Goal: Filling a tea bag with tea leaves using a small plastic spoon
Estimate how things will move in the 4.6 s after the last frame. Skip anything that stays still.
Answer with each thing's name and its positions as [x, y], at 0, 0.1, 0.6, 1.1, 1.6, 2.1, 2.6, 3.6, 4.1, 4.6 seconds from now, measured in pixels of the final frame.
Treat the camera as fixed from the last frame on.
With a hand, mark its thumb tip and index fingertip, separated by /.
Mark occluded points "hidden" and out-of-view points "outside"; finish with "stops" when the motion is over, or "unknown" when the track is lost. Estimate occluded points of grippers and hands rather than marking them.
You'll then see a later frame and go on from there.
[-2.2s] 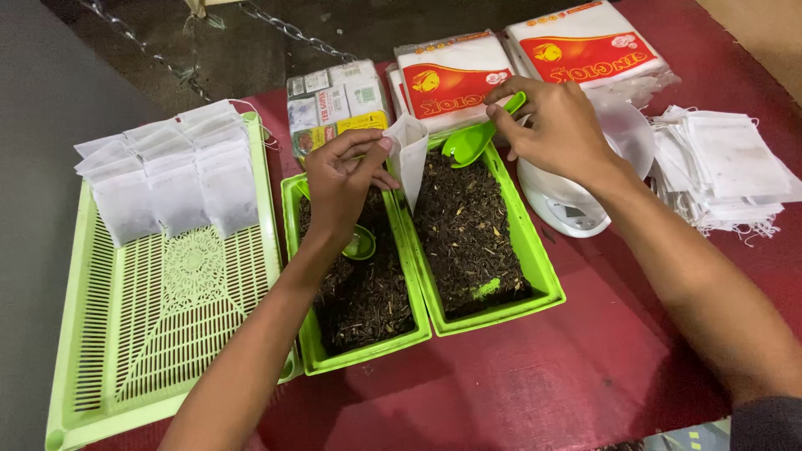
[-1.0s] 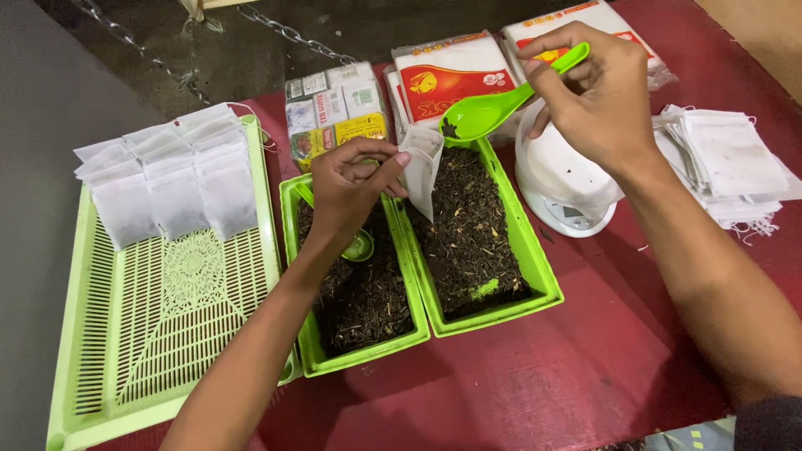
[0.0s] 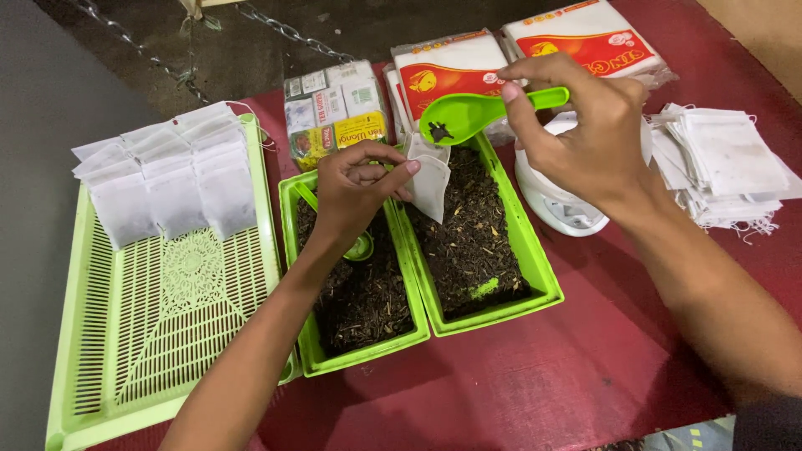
green plastic spoon: [480, 111] [477, 114] [463, 107] [431, 180] [430, 170] [436, 165] [442, 188] [469, 203] [473, 139] [472, 176]
white tea bag: [429, 178] [429, 178] [425, 171] [382, 140] [380, 136] [375, 135] [382, 140] [406, 157] stops
left hand: [417, 168]/[406, 165] [417, 168]/[408, 165] [411, 162]/[402, 161] [358, 127]/[355, 128] [353, 127]/[350, 126] [347, 124]/[345, 124] [354, 126]/[351, 126] [380, 140]/[383, 136] [389, 149]/[383, 142] [393, 152]/[394, 140]
right hand: [513, 82]/[509, 74] [503, 91]/[505, 84] [485, 113]/[485, 104] [453, 161]/[444, 148] [448, 157]/[445, 148] [453, 156]/[452, 149] [461, 168]/[459, 154] [473, 175]/[468, 163] [489, 114]/[484, 110] [478, 163]/[472, 163]

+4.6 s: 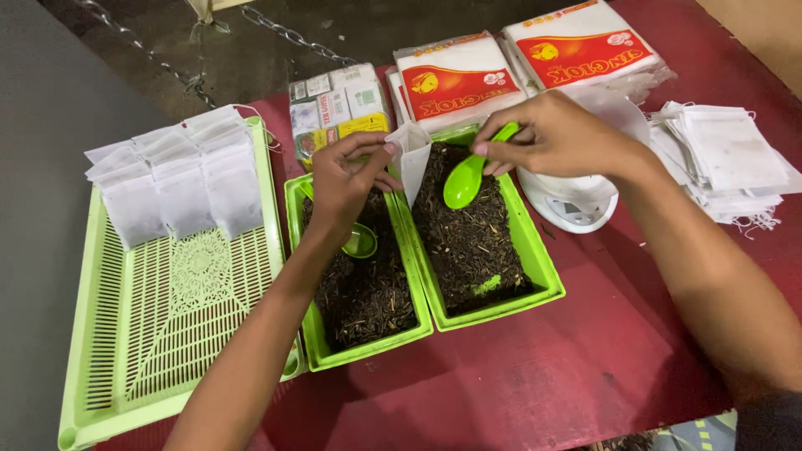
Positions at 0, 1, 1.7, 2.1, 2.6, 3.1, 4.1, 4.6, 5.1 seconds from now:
green plastic spoon: [471, 173] [504, 213] [472, 175] [460, 169] [455, 218] [465, 170] [465, 164] [473, 194] [467, 188]
right hand: [477, 160]/[472, 160] [506, 204]/[530, 200] [487, 171]/[486, 165] [481, 176]/[466, 162] [458, 217]/[468, 209] [474, 172]/[478, 159] [492, 171]/[479, 156] [482, 193]/[487, 184] [483, 184]/[485, 179]

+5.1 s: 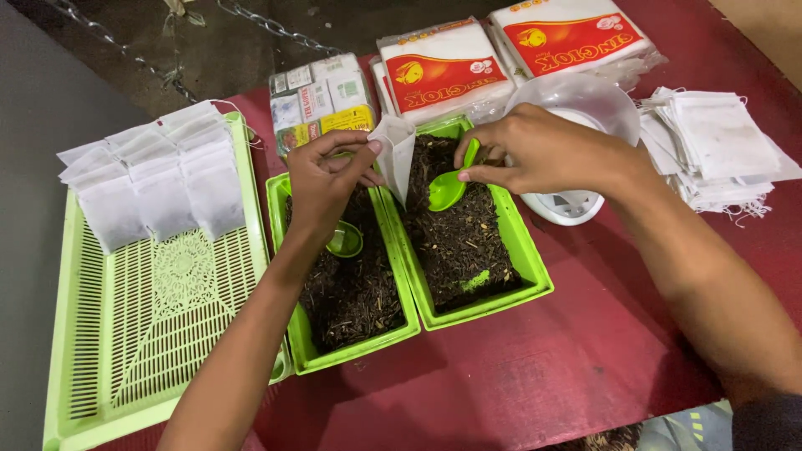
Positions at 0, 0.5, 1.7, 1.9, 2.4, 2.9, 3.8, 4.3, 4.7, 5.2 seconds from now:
green plastic spoon: [452, 184] [456, 179] [454, 182] [457, 181] [466, 148] [474, 88] [440, 110] [463, 153] [459, 185] [450, 191]
white tea bag: [395, 154] [394, 155] [395, 156] [394, 155] [396, 155] [403, 160] [407, 165] [396, 152] [396, 156] [397, 160]
left hand: [377, 145]/[374, 138] [380, 146]/[373, 142] [382, 149]/[366, 151] [382, 148]/[368, 149] [382, 149]/[377, 145] [384, 150]/[383, 146] [389, 151]/[386, 148] [374, 144]/[374, 137] stops
right hand: [468, 179]/[470, 174] [480, 172]/[463, 163] [468, 175]/[460, 169] [476, 171]/[467, 165] [489, 142]/[479, 129] [496, 85]/[499, 69] [484, 130]/[464, 120] [484, 152]/[484, 138] [468, 182]/[477, 169] [456, 190]/[473, 172]

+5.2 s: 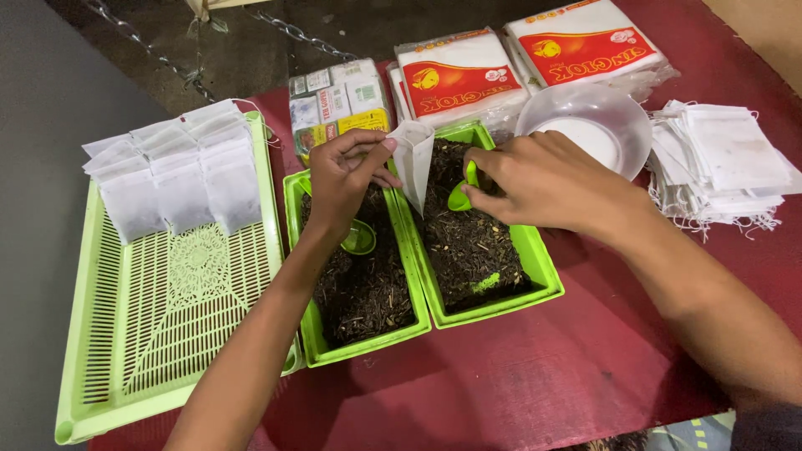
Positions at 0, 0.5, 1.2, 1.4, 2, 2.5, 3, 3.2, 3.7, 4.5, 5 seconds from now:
green plastic spoon: [465, 193] [461, 186] [470, 170] [479, 155] [488, 106] [475, 117] [471, 119] [468, 120] [455, 124] [472, 154] [465, 156]
left hand: [395, 146]/[394, 142] [389, 142]/[393, 138] [391, 142]/[394, 138] [395, 146]/[394, 143] [406, 153]/[404, 151] [402, 152]/[406, 144] [410, 156]/[406, 152] [409, 155]/[407, 149] [405, 152]/[404, 149] [395, 145]/[393, 142] [394, 145]/[391, 143]
right hand: [471, 192]/[488, 175] [474, 195]/[473, 166] [484, 162]/[481, 156] [497, 149]/[491, 142] [515, 100]/[516, 85] [495, 122]/[496, 105] [495, 129]/[487, 105] [492, 133]/[487, 108] [489, 145]/[474, 129] [490, 163]/[490, 142] [480, 162]/[484, 147]

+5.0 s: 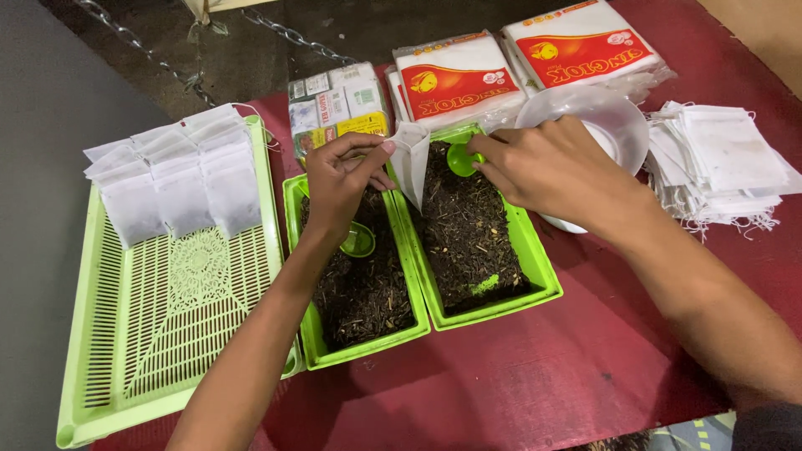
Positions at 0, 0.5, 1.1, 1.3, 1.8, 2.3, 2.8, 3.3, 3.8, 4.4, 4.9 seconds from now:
green plastic spoon: [464, 158] [461, 163] [466, 165] [472, 161] [481, 148] [482, 102] [459, 122] [482, 126] [459, 144] [483, 150] [477, 161]
right hand: [478, 164]/[483, 149] [477, 167]/[480, 154] [484, 174]/[480, 155] [487, 157]/[482, 150] [497, 134]/[495, 131] [503, 96]/[506, 86] [491, 133]/[481, 107] [504, 134]/[497, 111] [487, 163]/[465, 161] [494, 161]/[506, 155] [490, 167]/[481, 154]

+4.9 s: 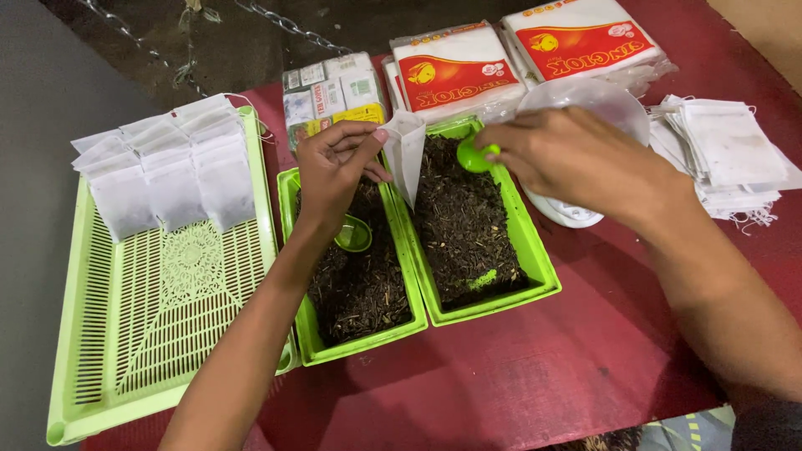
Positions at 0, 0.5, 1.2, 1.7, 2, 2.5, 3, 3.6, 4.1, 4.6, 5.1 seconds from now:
green plastic spoon: [476, 154] [454, 132] [452, 142] [462, 146] [464, 150] [458, 139] [462, 145] [470, 149] [473, 147] [479, 95] [448, 112]
white tea bag: [405, 153] [393, 138] [394, 143] [397, 146] [398, 148] [398, 150] [398, 152] [399, 153] [400, 153] [410, 151] [409, 158]
left hand: [386, 136]/[385, 133] [368, 125]/[371, 118] [370, 127]/[372, 122] [371, 128]/[375, 123] [373, 130]/[376, 122] [378, 131]/[380, 127] [380, 132]/[380, 129] [381, 132]/[380, 130] [382, 136]/[381, 130] [395, 143]/[392, 138] [394, 142]/[394, 138]
right hand: [489, 160]/[480, 147] [484, 145]/[470, 133] [480, 146]/[466, 139] [483, 146]/[474, 138] [485, 151]/[477, 142] [478, 140]/[465, 128] [481, 144]/[472, 133] [488, 146]/[481, 131] [494, 139]/[488, 130] [504, 88]/[507, 77] [489, 135]/[473, 119]

